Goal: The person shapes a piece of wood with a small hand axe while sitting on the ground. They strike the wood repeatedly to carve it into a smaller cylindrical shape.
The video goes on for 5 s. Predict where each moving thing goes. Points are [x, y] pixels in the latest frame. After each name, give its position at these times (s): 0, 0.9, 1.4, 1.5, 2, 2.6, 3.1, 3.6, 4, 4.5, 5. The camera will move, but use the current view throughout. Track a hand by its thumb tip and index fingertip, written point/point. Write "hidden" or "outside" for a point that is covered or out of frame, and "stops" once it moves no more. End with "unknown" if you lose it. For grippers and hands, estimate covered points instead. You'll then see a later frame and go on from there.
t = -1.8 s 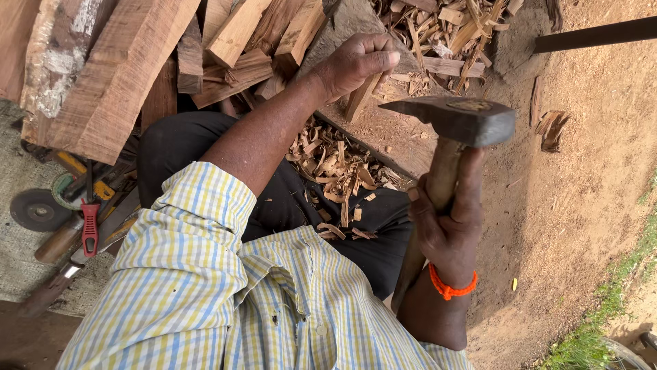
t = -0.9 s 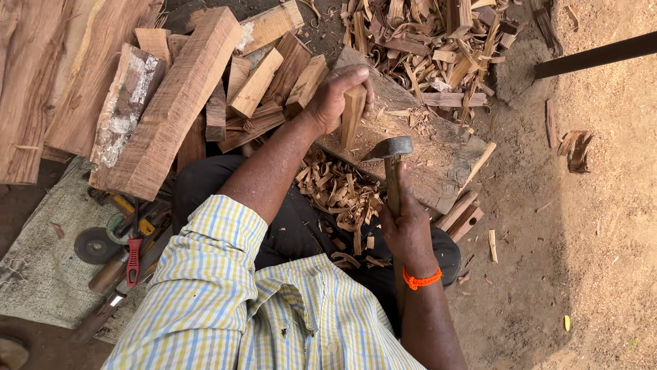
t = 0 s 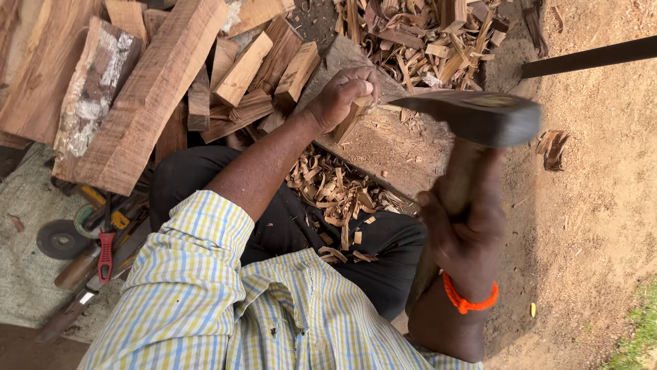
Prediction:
small hand axe with wooden handle: [462, 164] [416, 151] [402, 149] [440, 158] [432, 159] [407, 161] [387, 154] [421, 148] [409, 149] [408, 145] [399, 150]
right hand: [427, 198]/[499, 149] [408, 182]/[452, 123] [393, 179]/[422, 125] [415, 190]/[466, 138] [400, 195]/[441, 142] [396, 187]/[431, 147] [379, 194]/[401, 144] [396, 180]/[441, 124] [394, 182]/[431, 127] [395, 180]/[449, 121] [387, 182]/[418, 129]

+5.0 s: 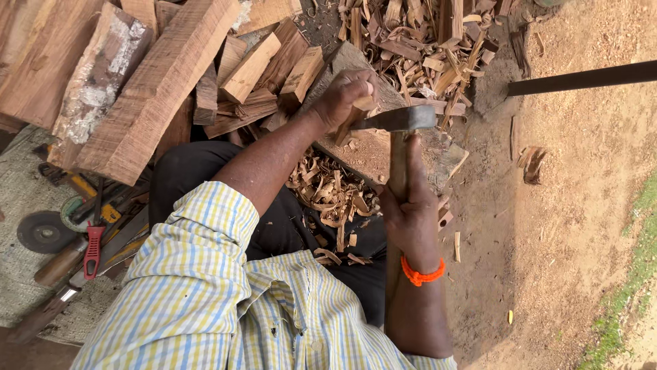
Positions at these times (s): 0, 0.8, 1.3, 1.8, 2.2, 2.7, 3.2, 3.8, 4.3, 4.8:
small hand axe with wooden handle: [399, 154] [376, 158] [415, 150] [414, 155] [459, 162] [424, 158] [416, 160] [373, 157] [401, 150] [378, 154]
left hand: [369, 87]/[370, 97] [365, 72]/[369, 86] [366, 86]/[368, 94] [367, 89]/[367, 98] [364, 90]/[364, 97] [364, 90]/[364, 99] [361, 85]/[362, 91] [356, 75]/[358, 85] [363, 82]/[362, 92] [360, 81]/[358, 88]
right hand: [386, 185]/[419, 134] [368, 194]/[389, 146] [403, 184]/[447, 131] [394, 185]/[437, 136] [425, 195]/[483, 150] [403, 192]/[451, 142] [395, 192]/[435, 144] [370, 193]/[387, 140] [381, 180]/[417, 128] [371, 184]/[396, 134]

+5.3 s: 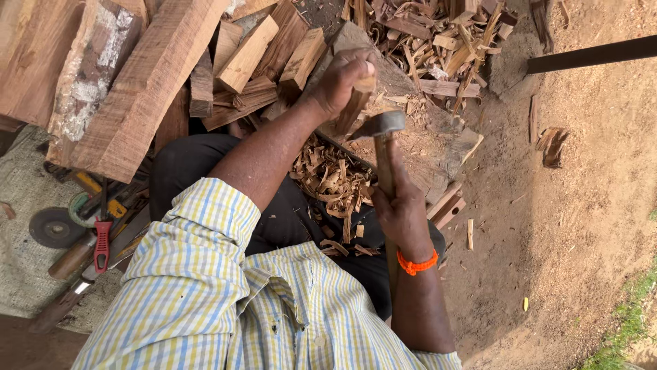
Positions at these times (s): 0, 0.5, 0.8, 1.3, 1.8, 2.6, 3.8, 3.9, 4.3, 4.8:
small hand axe with wooden handle: [383, 152] [415, 159] [410, 169] [411, 176] [403, 174] [400, 168] [404, 162] [400, 165] [402, 151] [431, 133]
short faceted wooden peg: [355, 104] [375, 85] [342, 132] [201, 242] [219, 260] [312, 164] [362, 90] [360, 94] stops
left hand: [368, 65]/[369, 74] [395, 60]/[391, 39] [362, 90]/[372, 82] [224, 221]/[213, 185] [245, 261]/[238, 223] [290, 127]/[322, 131] [374, 44]/[381, 61] [370, 51]/[376, 64] [374, 54]/[376, 70] [376, 63]/[381, 78]
right hand: [378, 184]/[400, 135] [394, 208]/[437, 177] [392, 219]/[433, 185] [394, 225]/[430, 190] [388, 220]/[419, 189] [387, 219]/[422, 183] [388, 194]/[425, 150] [388, 195]/[420, 152] [390, 196]/[417, 146] [410, 180]/[462, 125]

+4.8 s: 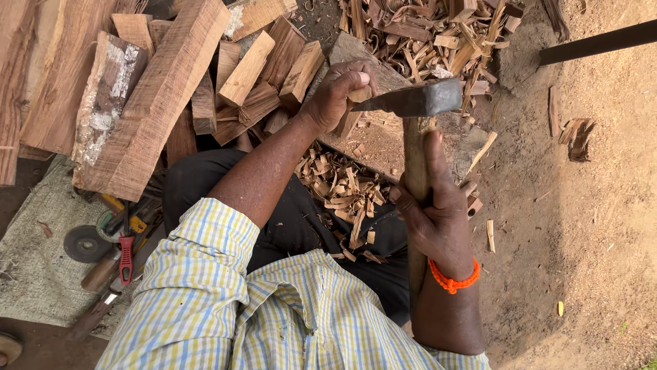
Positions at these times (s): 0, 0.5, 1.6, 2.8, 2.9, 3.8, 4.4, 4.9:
small hand axe with wooden handle: [415, 144] [429, 150] [444, 159] [382, 153] [381, 153] [409, 142] [409, 158] [422, 155]
left hand: [363, 78]/[371, 92] [362, 81]/[367, 96] [359, 73]/[366, 88] [369, 76]/[368, 79] [369, 80]/[363, 82] [363, 79]/[368, 86] [370, 82]/[372, 89] [363, 79]/[367, 81]
right hand: [401, 191]/[442, 135] [403, 192]/[440, 138] [414, 197]/[462, 147] [370, 197]/[391, 144] [374, 196]/[396, 144] [395, 188]/[431, 133] [396, 200]/[421, 151] [403, 193]/[439, 145]

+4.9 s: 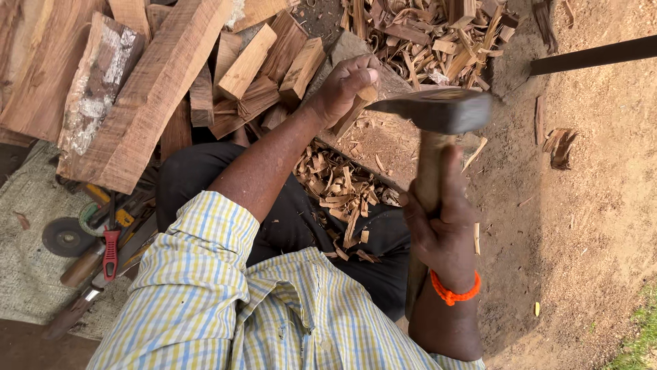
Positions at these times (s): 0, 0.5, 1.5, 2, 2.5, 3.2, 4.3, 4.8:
small hand axe with wooden handle: [431, 156] [407, 152] [370, 149] [434, 151] [453, 157] [383, 143] [403, 153] [371, 158]
left hand: [372, 74]/[374, 77] [366, 66]/[369, 74] [365, 58]/[367, 67] [369, 71]/[373, 83] [369, 75]/[369, 82] [365, 65]/[370, 74] [361, 62]/[366, 71] [371, 63]/[369, 68]
right hand: [408, 192]/[449, 147] [386, 189]/[415, 143] [365, 191]/[384, 145] [407, 200]/[450, 151] [418, 197]/[472, 150] [380, 186]/[403, 135] [387, 198]/[417, 148] [366, 195]/[388, 143]

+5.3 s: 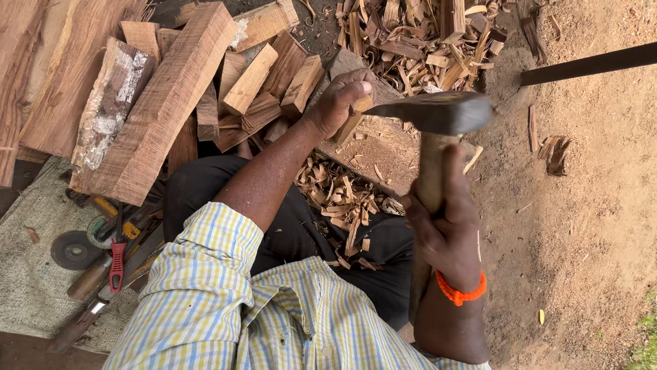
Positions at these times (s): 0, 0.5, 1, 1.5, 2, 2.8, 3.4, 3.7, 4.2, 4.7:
small hand axe with wooden handle: [432, 157] [404, 148] [422, 148] [412, 158] [442, 156] [410, 152] [446, 162] [409, 152] [409, 157] [397, 162]
left hand: [365, 87]/[368, 96] [366, 86]/[368, 97] [367, 90]/[370, 96] [366, 91]/[366, 98] [364, 88]/[368, 92] [367, 85]/[366, 91] [366, 87]/[365, 93] [367, 88]/[365, 94] [357, 82]/[359, 87] [355, 76]/[362, 82]
right hand: [406, 199]/[453, 147] [393, 194]/[429, 140] [400, 192]/[441, 136] [393, 203]/[425, 147] [415, 200]/[460, 150] [390, 191]/[425, 136] [415, 197]/[467, 148] [394, 195]/[422, 138] [393, 197]/[426, 147] [389, 204]/[411, 155]

